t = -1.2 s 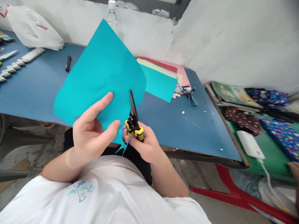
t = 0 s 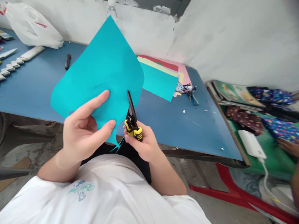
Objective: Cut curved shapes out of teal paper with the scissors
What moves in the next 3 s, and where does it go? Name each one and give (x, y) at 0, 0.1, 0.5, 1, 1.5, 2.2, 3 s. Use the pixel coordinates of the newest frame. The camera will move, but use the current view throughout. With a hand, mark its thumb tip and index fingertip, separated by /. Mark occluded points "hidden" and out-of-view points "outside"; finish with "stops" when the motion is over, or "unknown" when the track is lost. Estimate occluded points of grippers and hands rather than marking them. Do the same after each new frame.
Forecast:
teal paper sheet with cutouts: (102, 80) (101, 79) (98, 77) (94, 84) (102, 82) (103, 86) (127, 80)
yellow and black scissors: (132, 119) (132, 120) (130, 120) (127, 121) (129, 123) (131, 121) (136, 107)
left hand: (122, 130)/(108, 94) (120, 130)/(106, 95) (116, 125)/(101, 94) (118, 123)/(102, 94) (116, 126)/(109, 94) (117, 122)/(115, 96) (116, 101)/(111, 97)
right hand: (123, 135)/(124, 131) (124, 134)/(124, 131) (122, 135)/(122, 132) (121, 137)/(121, 134) (119, 139)/(119, 136) (121, 135)/(120, 131) (125, 121)/(123, 113)

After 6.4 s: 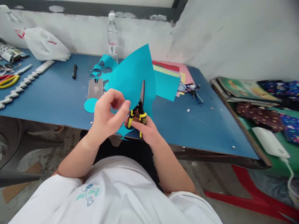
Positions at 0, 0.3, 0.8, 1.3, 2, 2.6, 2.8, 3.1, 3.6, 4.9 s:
teal paper sheet with cutouts: (132, 81) (134, 85) (131, 82) (122, 85) (119, 85) (118, 86) (116, 86) (116, 86) (115, 86) (117, 84)
left hand: (130, 102)/(121, 108) (115, 97)/(113, 96) (127, 98)/(122, 97) (125, 100)/(103, 118) (123, 104)/(106, 121) (121, 105)/(106, 121) (120, 106)/(104, 122) (118, 106)/(102, 122) (117, 105)/(100, 121) (119, 104)/(99, 118)
right hand: (129, 122)/(126, 115) (129, 123)/(126, 118) (130, 123)/(127, 121) (130, 123)/(127, 121) (129, 121)/(127, 122) (129, 121)/(127, 122) (129, 122)/(126, 122) (129, 122)/(127, 124) (128, 122)/(127, 123) (129, 122)/(127, 120)

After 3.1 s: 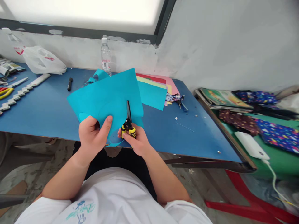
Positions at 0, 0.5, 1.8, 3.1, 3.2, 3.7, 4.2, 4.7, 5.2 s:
teal paper sheet with cutouts: (108, 100) (107, 100) (108, 98) (112, 101) (112, 101) (114, 101) (116, 100) (118, 99) (118, 96)
left hand: (110, 118)/(95, 134) (110, 117)/(93, 133) (111, 116)/(92, 130) (117, 118)/(96, 130) (117, 118)/(96, 130) (112, 116)/(95, 130) unknown

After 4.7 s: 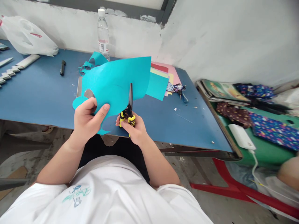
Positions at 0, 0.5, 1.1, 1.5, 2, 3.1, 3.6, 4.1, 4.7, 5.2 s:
left hand: (111, 106)/(102, 113) (113, 104)/(101, 111) (110, 105)/(99, 110) (106, 105)/(97, 114) (106, 106)/(94, 116) (104, 103)/(97, 109) (100, 105)/(96, 109) (100, 105)/(97, 109) (106, 107)/(99, 112) (108, 110)/(103, 114)

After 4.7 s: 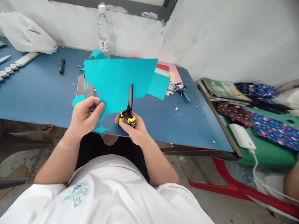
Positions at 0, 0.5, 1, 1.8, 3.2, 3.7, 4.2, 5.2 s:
left hand: (107, 106)/(99, 111) (108, 109)/(103, 113) (109, 108)/(98, 115) (105, 107)/(93, 117) (103, 106)/(92, 116) (102, 106)/(91, 114) (99, 112)/(95, 114) (123, 113)/(117, 121)

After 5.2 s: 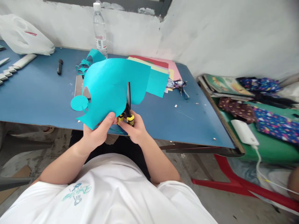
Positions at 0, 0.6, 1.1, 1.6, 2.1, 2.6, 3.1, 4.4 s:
left hand: (118, 112)/(114, 120) (115, 112)/(109, 119) (113, 112)/(109, 121) (110, 111)/(113, 124) (114, 112)/(111, 124) stops

